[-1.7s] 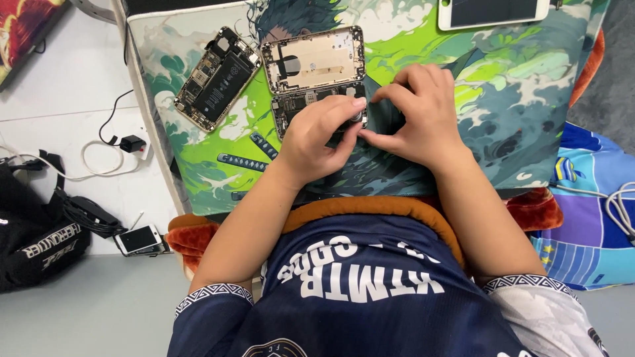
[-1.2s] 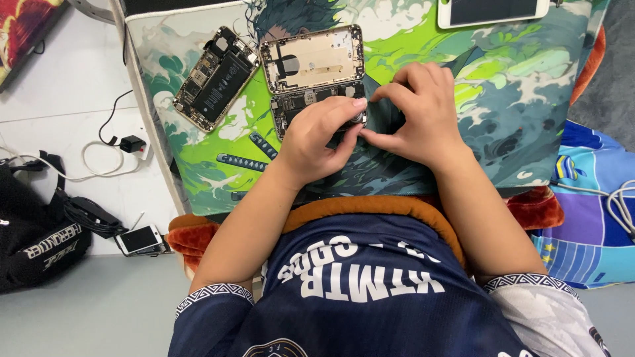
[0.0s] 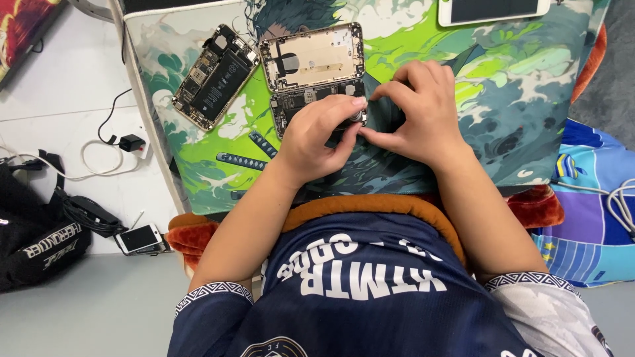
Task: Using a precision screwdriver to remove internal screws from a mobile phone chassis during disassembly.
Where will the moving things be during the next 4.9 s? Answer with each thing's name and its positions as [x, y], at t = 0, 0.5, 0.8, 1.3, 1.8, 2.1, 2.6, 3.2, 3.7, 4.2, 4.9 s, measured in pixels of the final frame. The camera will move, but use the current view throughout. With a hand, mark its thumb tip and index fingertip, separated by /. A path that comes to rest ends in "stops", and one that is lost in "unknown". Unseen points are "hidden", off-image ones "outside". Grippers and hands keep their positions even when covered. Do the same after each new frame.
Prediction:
gray precision screwdriver: [357, 115] [357, 115] [358, 115] hidden hidden hidden [277, 54] [296, 63] [301, 72] [294, 62] [303, 67]
left hand: [357, 123]/[359, 105] [358, 123]/[359, 104] [356, 122]/[360, 105] [363, 135]/[371, 140] [381, 151]/[378, 140] [358, 134]/[378, 137] [288, 64]/[255, 42] [306, 73]/[277, 52] [308, 83]/[283, 66] [305, 71]/[276, 48] [310, 77]/[289, 53]
right hand: [356, 123]/[378, 97] [355, 123]/[378, 97] [356, 123]/[378, 97] [356, 124]/[375, 99] [355, 135]/[375, 98] [358, 122]/[375, 99] [357, 126]/[376, 97] [361, 109]/[378, 93] [329, 68]/[337, 71] [376, 59]/[377, 54] [358, 79]/[359, 73]

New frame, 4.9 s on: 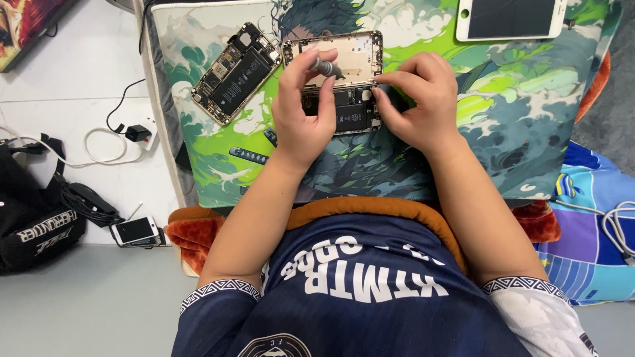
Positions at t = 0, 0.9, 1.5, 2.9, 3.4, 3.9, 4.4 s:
gray precision screwdriver: [326, 68] [323, 64] [331, 72] [353, 94] [325, 75] [338, 83] [340, 81]
left hand: [331, 79]/[316, 54] [328, 76]/[315, 50] [336, 83]/[317, 57] [363, 101]/[356, 82] [333, 85]/[310, 60] [344, 91]/[335, 74] [345, 90]/[338, 70]
right hand: [376, 84]/[378, 79] [376, 85]/[378, 80] [369, 88]/[373, 79] [362, 102]/[372, 82] [369, 138]/[395, 97] [369, 131]/[391, 99] [369, 130]/[390, 100]

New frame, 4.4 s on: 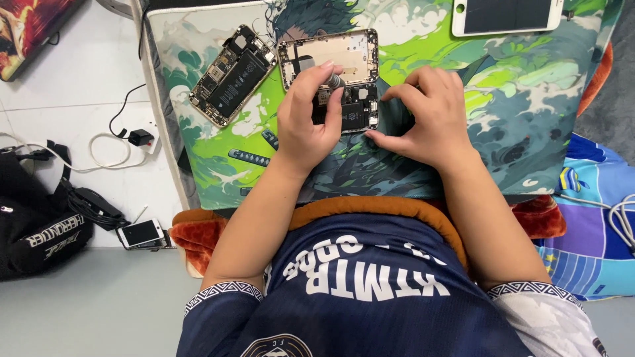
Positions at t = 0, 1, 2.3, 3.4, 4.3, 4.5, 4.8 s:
gray precision screwdriver: [333, 81] [335, 75] [344, 82] hidden hidden [310, 61] [297, 51]
left hand: [339, 89]/[330, 70] [339, 86]/[332, 59] [350, 95]/[343, 67] [383, 120]/[370, 115] [358, 93]/[371, 77] [324, 71]/[297, 44] [312, 61]/[282, 33]

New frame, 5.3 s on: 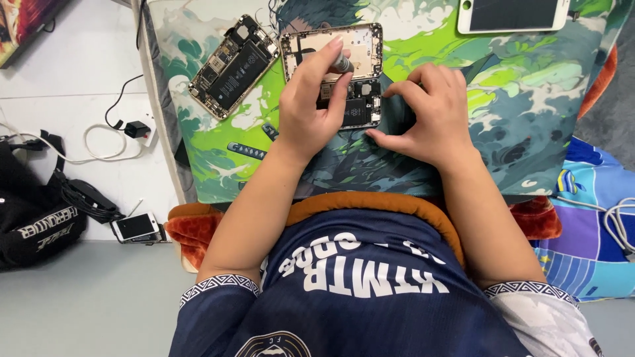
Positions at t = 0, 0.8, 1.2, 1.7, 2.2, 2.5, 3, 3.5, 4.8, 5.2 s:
gray precision screwdriver: [341, 63] [332, 61] [367, 95] [369, 95] [370, 96] [370, 96] [371, 97] [370, 98] [375, 118] hidden
left hand: [347, 75]/[338, 48] [341, 73]/[324, 44] [371, 107]/[359, 85] [376, 104]/[367, 75] [373, 107]/[364, 84] [374, 108]/[365, 85] [374, 108]/[365, 85] [374, 110]/[365, 87] [371, 124]/[380, 105] [374, 127]/[385, 133]
right hand: [365, 129]/[389, 94] [371, 120]/[389, 94] [378, 105]/[387, 96] [383, 100]/[385, 101] [381, 101]/[384, 103] [381, 101]/[386, 104] [382, 103]/[387, 106] [376, 108]/[386, 97] [367, 127]/[391, 111] [372, 122]/[389, 111]

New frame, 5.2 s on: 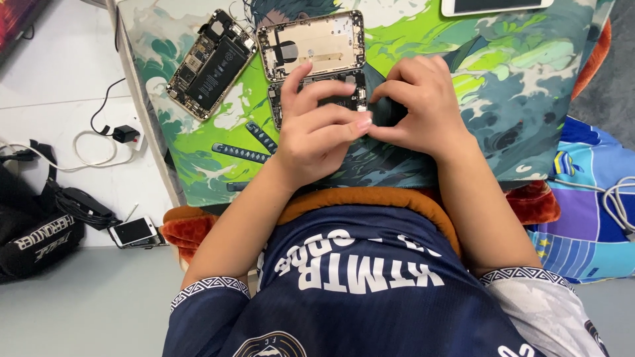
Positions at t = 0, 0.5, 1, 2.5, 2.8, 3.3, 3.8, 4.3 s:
gray precision screwdriver: hidden hidden hidden [319, 56] [327, 60] [335, 65] [371, 103] [354, 85]
left hand: [356, 122]/[369, 127] [361, 127]/[377, 135] [354, 120]/[366, 133] [339, 72]/[297, 32] [344, 76]/[306, 37] [352, 84]/[322, 46] [372, 109]/[395, 102] [365, 95]/[351, 65]
right hand: [358, 115]/[375, 102] [362, 100]/[375, 97] [361, 100]/[374, 97] [362, 87]/[368, 75] [363, 86]/[371, 84] [368, 88]/[372, 89] [373, 90]/[379, 96] [366, 92]/[371, 96]

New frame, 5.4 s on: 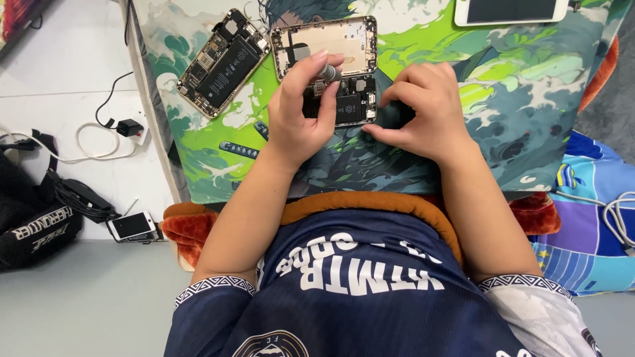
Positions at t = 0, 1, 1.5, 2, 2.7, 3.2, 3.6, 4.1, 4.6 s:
gray precision screwdriver: [328, 72] hidden hidden [343, 70] [288, 42] [288, 46] [356, 89] [360, 95] [361, 95]
left hand: [336, 83]/[324, 60] [342, 74]/[364, 71] [369, 83]/[347, 85] [351, 73]/[350, 53] [300, 52]/[268, 23] [303, 59]/[266, 30] [360, 100]/[346, 84] [364, 106]/[351, 93] [365, 105]/[353, 93]
right hand: [361, 126]/[385, 108] [360, 122]/[385, 107] [360, 123]/[384, 108] [360, 122]/[384, 108] [362, 121]/[382, 110] [368, 111]/[380, 101] [371, 95]/[378, 86] [375, 92]/[381, 93] [373, 93]/[381, 94]

